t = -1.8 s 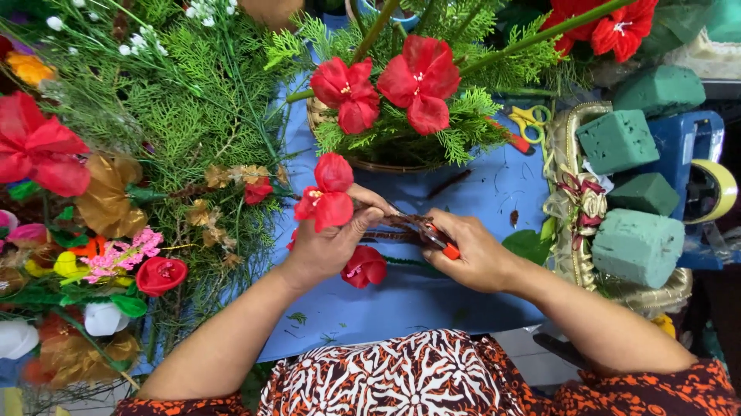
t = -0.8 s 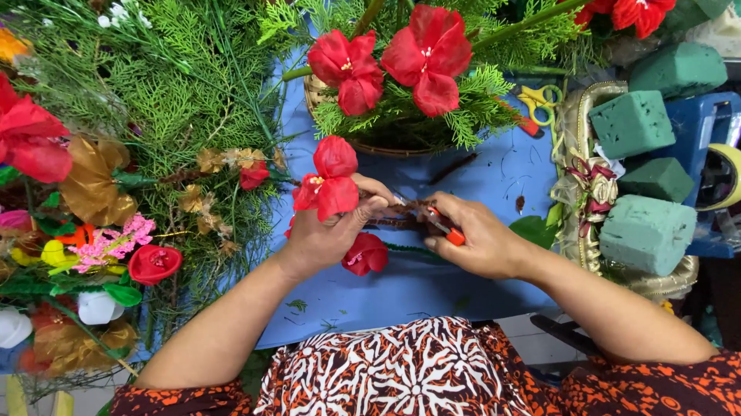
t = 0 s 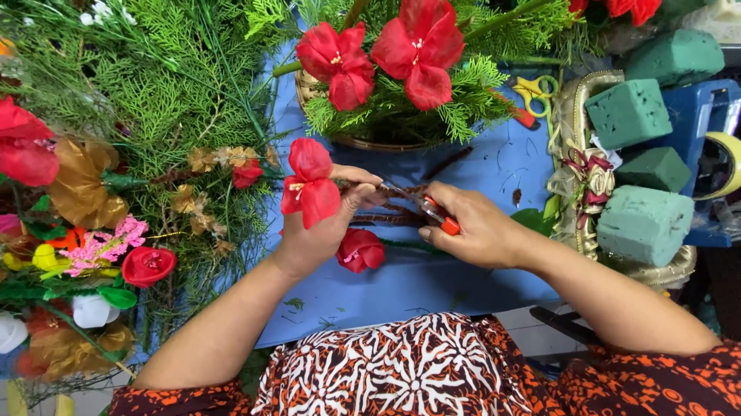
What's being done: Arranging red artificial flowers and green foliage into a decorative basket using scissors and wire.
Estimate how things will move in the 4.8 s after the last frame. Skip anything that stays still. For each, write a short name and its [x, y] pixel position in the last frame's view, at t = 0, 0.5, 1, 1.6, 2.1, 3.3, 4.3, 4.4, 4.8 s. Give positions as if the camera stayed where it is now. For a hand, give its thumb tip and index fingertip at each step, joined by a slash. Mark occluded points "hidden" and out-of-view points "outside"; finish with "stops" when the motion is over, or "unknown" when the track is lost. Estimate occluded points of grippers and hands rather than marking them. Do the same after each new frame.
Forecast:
red artificial flower with brown stem: [311, 185] [289, 171] [315, 202] [316, 196] [300, 158] [342, 138] [255, 57] [313, 65] [465, 147]
orange-handled pruning scissors: [428, 208] [425, 215] [418, 204] [418, 202] [416, 182] [425, 179] [418, 185] [422, 184] [436, 189]
left hand: [373, 186]/[375, 182] [363, 178]/[363, 175] [383, 191]/[385, 186] [384, 187]/[388, 184] [391, 163]/[397, 163] [408, 156]/[411, 169] [342, 116]/[356, 112] [361, 128]/[372, 122] [422, 183]/[431, 170]
right hand: [423, 230]/[425, 207] [408, 237]/[404, 200] [401, 227]/[401, 197] [406, 219]/[411, 197] [398, 203]/[406, 194] [408, 195]/[402, 194] [408, 226]/[427, 163] [411, 227]/[429, 160] [448, 211]/[460, 177]

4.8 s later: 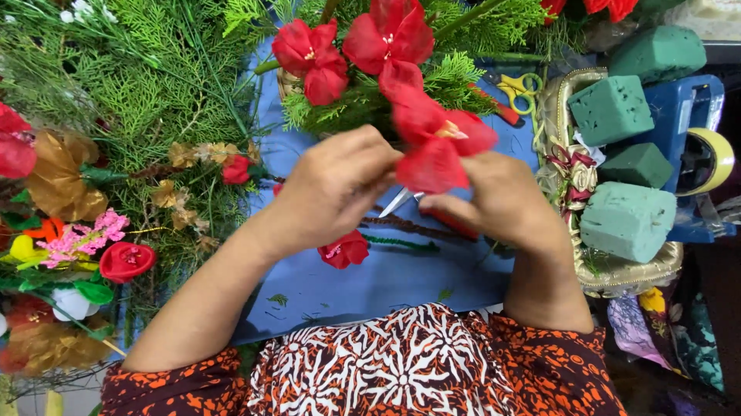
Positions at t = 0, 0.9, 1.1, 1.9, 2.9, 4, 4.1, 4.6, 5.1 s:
red artificial flower with brown stem: [440, 141] [585, 48] [545, 30] [488, 41] [484, 50] [492, 47] stops
left hand: [393, 175]/[402, 162] [308, 32]/[329, 34] outside [324, 58]/[324, 6] [291, 40]/outside [296, 42]/outside [294, 41]/outside [285, 20]/outside [282, 21]/outside
right hand: [428, 206]/[440, 172] [513, 54]/[548, 33] [481, 40]/[511, 23] [446, 53]/[455, 47] [451, 56]/[440, 56] [449, 53]/[444, 46] [448, 53]/[450, 43] stops

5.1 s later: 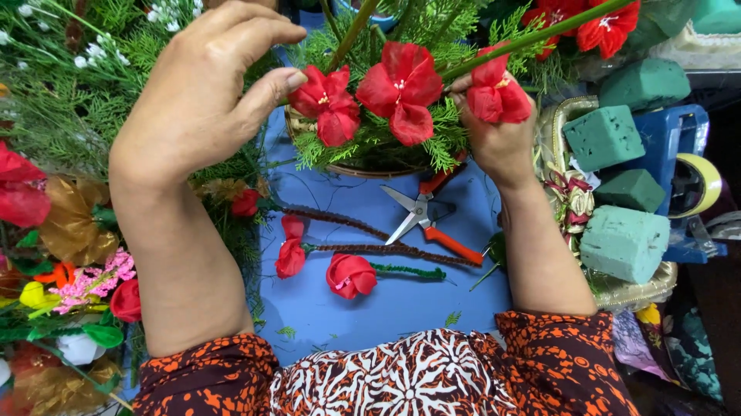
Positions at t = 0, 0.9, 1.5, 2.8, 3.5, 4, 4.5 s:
red artificial flower with brown stem: [497, 90] [497, 79] [497, 78] [488, 84] [485, 84] [483, 85] [480, 94]
left hand: [299, 74]/[300, 33] [245, 85]/[285, 66] [284, 99]/[293, 75] [290, 92]/[294, 71] [288, 93]/[292, 69] [288, 73]/[297, 68] [280, 72]/[297, 61]
right hand: [455, 95]/[456, 88] [452, 90]/[454, 81] [451, 91]/[453, 81] [455, 89]/[445, 87] [448, 94]/[446, 98] [525, 85]/[510, 74] [497, 84]/[493, 65]

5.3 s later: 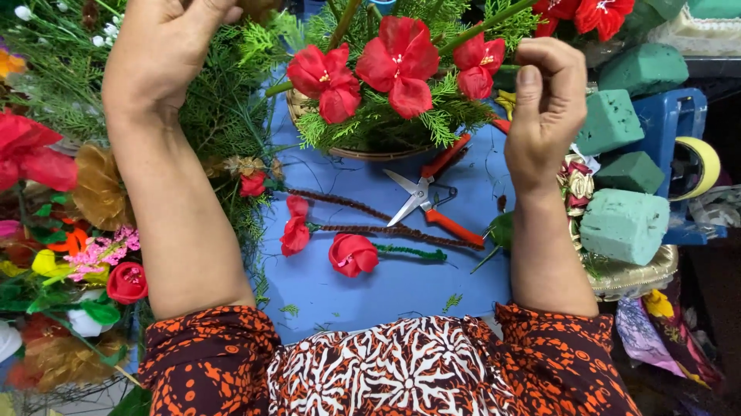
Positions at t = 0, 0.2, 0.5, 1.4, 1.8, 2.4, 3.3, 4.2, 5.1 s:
red artificial flower with brown stem: [295, 226] [295, 226] [295, 226] [295, 226] [295, 226] [295, 226] [342, 212] [408, 172] [427, 171]
right hand: [531, 65]/[521, 52] [544, 66]/[539, 49] [520, 78]/[512, 78] [486, 120]/[466, 83] [489, 116]/[471, 89] [428, 220]/[433, 215] [386, 205]/[378, 203] [408, 196]/[411, 192] [434, 183]/[426, 167]

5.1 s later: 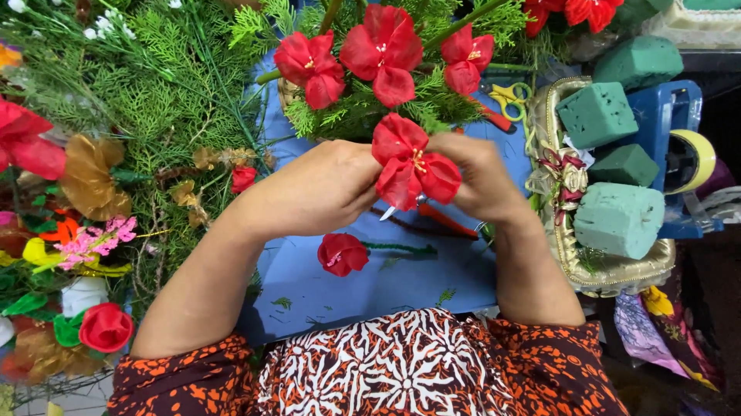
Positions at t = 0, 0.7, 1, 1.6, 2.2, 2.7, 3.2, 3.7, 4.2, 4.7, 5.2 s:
red artificial flower with brown stem: [415, 162] [408, 181] [408, 187] [399, 187] [405, 197] [367, 118] [292, 96] [320, 77] [299, 105] [310, 130] [339, 146]
left hand: [383, 179]/[373, 192] [384, 193]/[387, 187] [380, 197]/[388, 193] [380, 188]/[389, 190] [386, 206]/[381, 203] [357, 140]/[360, 156] [300, 138]/[266, 53] [330, 103]/[341, 147] [300, 142]/[259, 155] [301, 153]/[293, 169] [328, 162]/[337, 152]
right hand: [422, 174]/[414, 159] [426, 142]/[404, 110] [405, 144]/[389, 110] [405, 135]/[370, 126] [419, 121]/[381, 126] [424, 144]/[421, 139] [419, 156]/[418, 150] [364, 169]/[367, 160] [338, 190]/[335, 191] [322, 190]/[325, 186] [326, 177]/[327, 188]

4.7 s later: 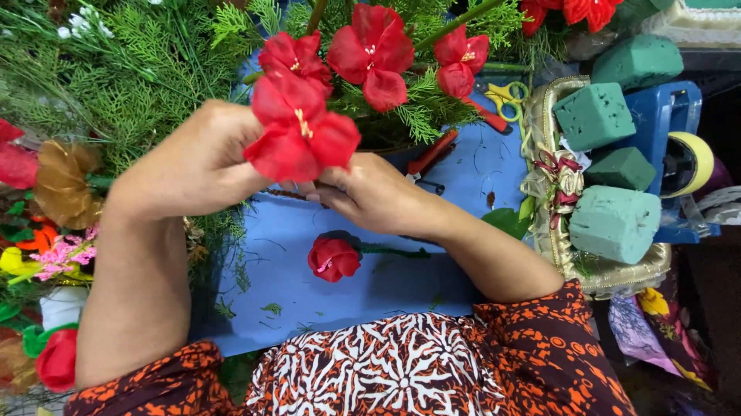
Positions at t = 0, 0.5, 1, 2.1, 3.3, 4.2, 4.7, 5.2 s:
red artificial flower with brown stem: [301, 129] [331, 145] [336, 140] [520, 138] [528, 130] [622, 119] [699, 92] [625, 78]
left hand: [289, 157]/[281, 174] [318, 166]/[328, 156] [317, 161]/[323, 165] [364, 191]/[369, 200] [381, 187]/[393, 182] [383, 182]/[383, 165] [272, 141]/[275, 103] [272, 93]/[276, 85]
right hand: [312, 193]/[316, 189] [317, 180]/[318, 191] [300, 180]/[306, 185] [381, 183]/[367, 189] [427, 159]/[410, 164] [485, 138]/[469, 142] [577, 73]/[568, 74] [518, 72]/[513, 68]

